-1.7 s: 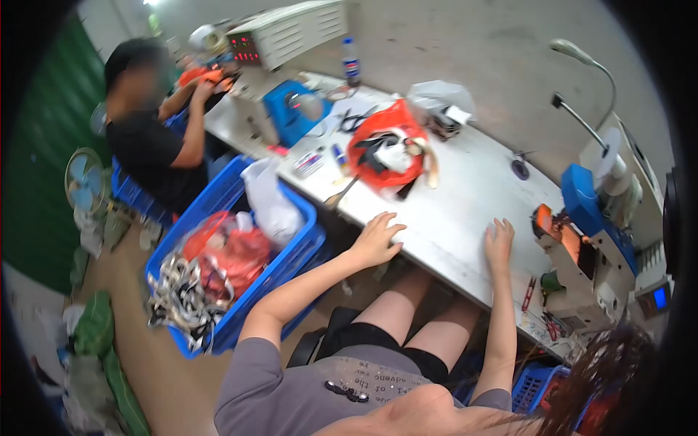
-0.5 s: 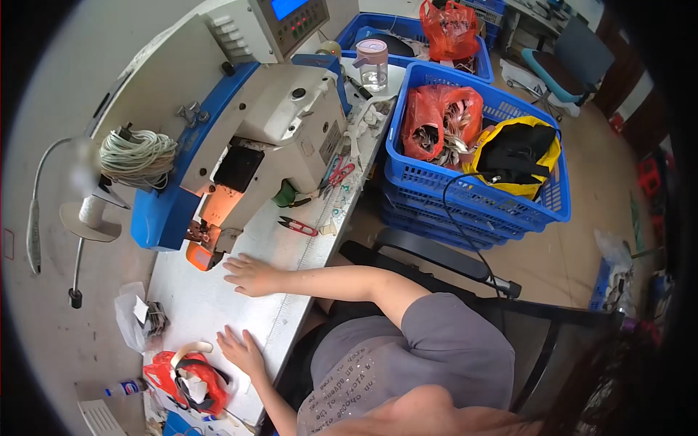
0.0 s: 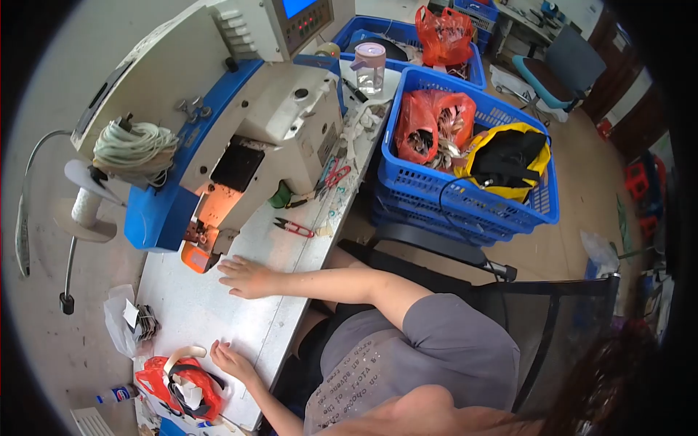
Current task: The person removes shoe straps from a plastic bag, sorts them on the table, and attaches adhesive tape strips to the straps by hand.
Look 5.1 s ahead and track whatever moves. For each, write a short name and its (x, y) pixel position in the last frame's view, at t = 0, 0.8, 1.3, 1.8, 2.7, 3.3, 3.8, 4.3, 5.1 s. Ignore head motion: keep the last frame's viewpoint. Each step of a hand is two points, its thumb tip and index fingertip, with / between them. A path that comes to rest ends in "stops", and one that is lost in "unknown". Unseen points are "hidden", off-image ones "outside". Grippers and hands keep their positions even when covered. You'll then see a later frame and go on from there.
red plastic bag: (178, 388) (178, 388) (178, 383) (206, 351) (216, 343) (172, 388) stops
bundle of white, gold and black shoe straps: (189, 386) (189, 386) (187, 377) (226, 351) (201, 430) (188, 381) (228, 318) (229, 317) (243, 319)
black shoe strap: hidden hidden hidden hidden hidden hidden hidden (253, 303) (272, 296)
left hand: (220, 345)/(220, 342) (193, 382)/(184, 382) (175, 375)/(169, 385) (214, 355)/(195, 357) outside/(173, 434) (180, 399)/(162, 390) (209, 344)/(198, 334) (225, 329)/(213, 319) (272, 323)/(251, 315)
right hand: (232, 295)/(222, 280) (233, 291)/(222, 279) (232, 291)/(222, 279) (211, 330)/(209, 326) (206, 316)/(196, 315) (185, 331)/(180, 321) (232, 290)/(230, 290) (241, 403)/(266, 397) (259, 356)/(252, 354)

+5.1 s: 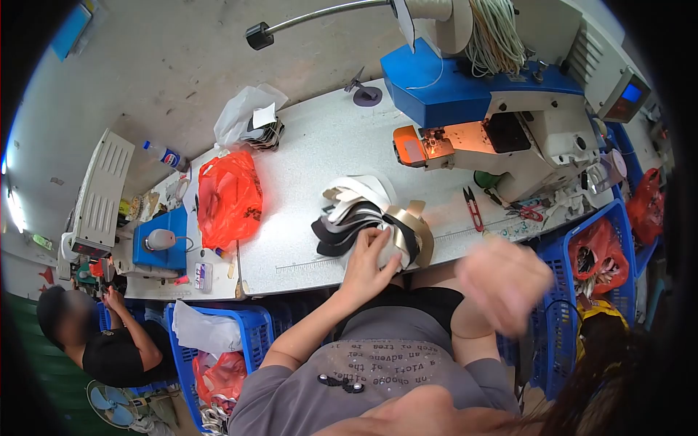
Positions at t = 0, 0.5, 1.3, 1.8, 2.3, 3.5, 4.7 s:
bundle of white, gold and black shoe straps: (369, 223) (369, 226) (377, 229) (368, 220) (370, 218) (330, 245) (336, 217)
black shoe strap: (405, 233) (410, 247) (410, 224) (451, 223) (444, 196) stops
left hand: (399, 256)/(389, 231) (398, 231)/(406, 212) (357, 182)/(361, 180) (332, 178)/(279, 168) (362, 213)/(379, 189) (335, 239)/(321, 215) (355, 218)/(332, 198)
right hand: (489, 308)/(491, 303) (410, 226)/(413, 221) (416, 232)/(424, 229) (443, 225)/(446, 225) (426, 195)/(445, 173) (358, 225)/(349, 206) (360, 195)/(363, 187)

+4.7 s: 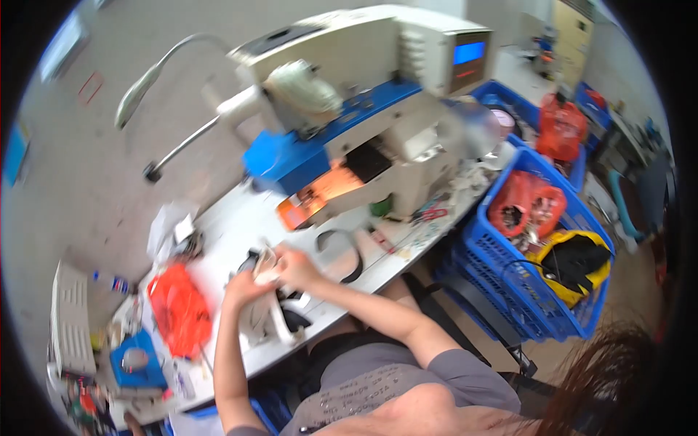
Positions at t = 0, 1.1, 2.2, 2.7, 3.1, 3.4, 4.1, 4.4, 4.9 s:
bundle of white, gold and black shoe straps: (265, 294) (259, 296) (259, 303) (262, 300) (269, 304) (267, 305) (285, 269) (289, 265) (264, 273)
pale rubber band: hidden (269, 286) (275, 292) (281, 267) (299, 290) hidden hidden hidden hidden
left hand: (279, 289)/(258, 280) (274, 288)/(253, 276) (277, 292)/(258, 290) (275, 300)/(261, 281) (280, 313)/(269, 294) (259, 319)/(251, 303) (282, 276)/(291, 262) (303, 248)/(310, 239) (300, 260)/(305, 234)
right hand: (275, 269)/(275, 262) (276, 288)/(278, 286) (293, 300)/(298, 300) (291, 270)/(272, 263) (283, 252)/(281, 263) (292, 243)/(293, 247) (353, 242)/(358, 231) (360, 242)/(365, 241) (355, 246)/(349, 237)

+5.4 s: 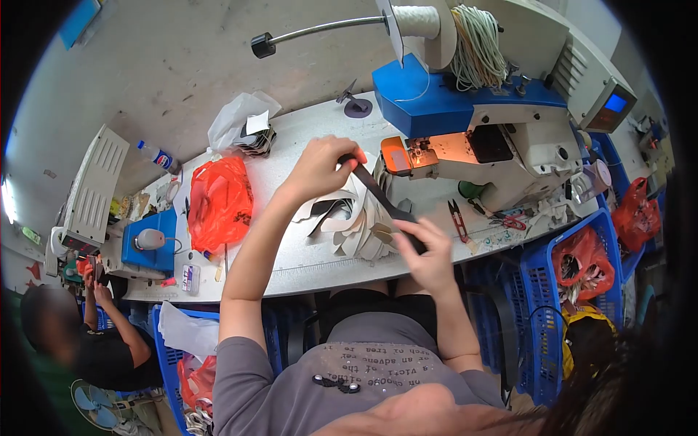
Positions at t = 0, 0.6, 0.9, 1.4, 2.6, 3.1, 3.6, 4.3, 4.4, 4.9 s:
black shoe strap: (384, 203) (361, 205) stops
pale rubber band: hidden hidden (401, 247) (508, 39) hidden hidden hidden hidden hidden hidden
left hand: (351, 164)/(359, 160) (393, 259)/(400, 243) (393, 261)/(398, 248) (219, 424)/(227, 426) outside outside (355, 290)/(365, 283) outside outside outside
right hand: (395, 238)/(396, 218) (391, 259)/(390, 252) (417, 231)/(417, 228) (512, 6)/(515, 7) (548, 345)/(566, 310) (559, 296)/(563, 267) (463, 232)/(463, 226) (436, 257)/(433, 252) stops

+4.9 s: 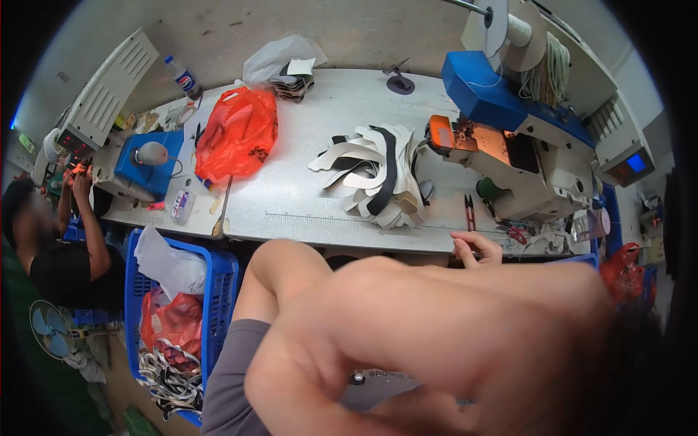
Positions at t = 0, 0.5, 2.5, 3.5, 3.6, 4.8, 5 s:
left hand: outside (369, 321)/(359, 337) (169, 427)/outside outside outside (365, 341)/(456, 377) (363, 337)/(457, 374)
right hand: (454, 241)/(452, 235) (455, 243)/(451, 236) (455, 245)/(453, 237) (438, 238)/(435, 232) (437, 239)/(433, 234) (434, 228)/(431, 225) (435, 228)/(432, 224)

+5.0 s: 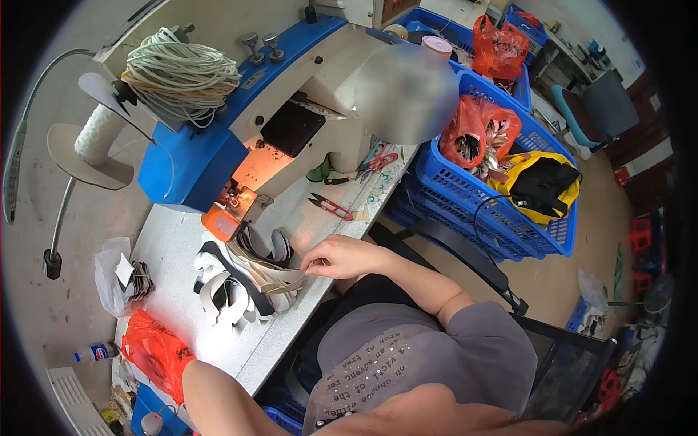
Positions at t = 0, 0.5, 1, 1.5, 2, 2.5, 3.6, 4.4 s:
black shoe strap: (240, 275) (240, 275) (240, 275) (239, 271) (204, 296) (287, 261) (285, 267) (290, 279)
left hand: outside outside (236, 342)/(223, 344) (249, 277)/(228, 269) (218, 301)/(189, 285) (319, 308)/(309, 282) (283, 311)/(282, 306) (288, 301)/(284, 300)
right hand: (311, 275)/(308, 271) (312, 275)/(309, 271) (290, 262)/(283, 253) (263, 285)/(260, 278) (260, 275)/(260, 271) (253, 240)/(252, 246) (274, 288)/(267, 260) (275, 291)/(282, 285)

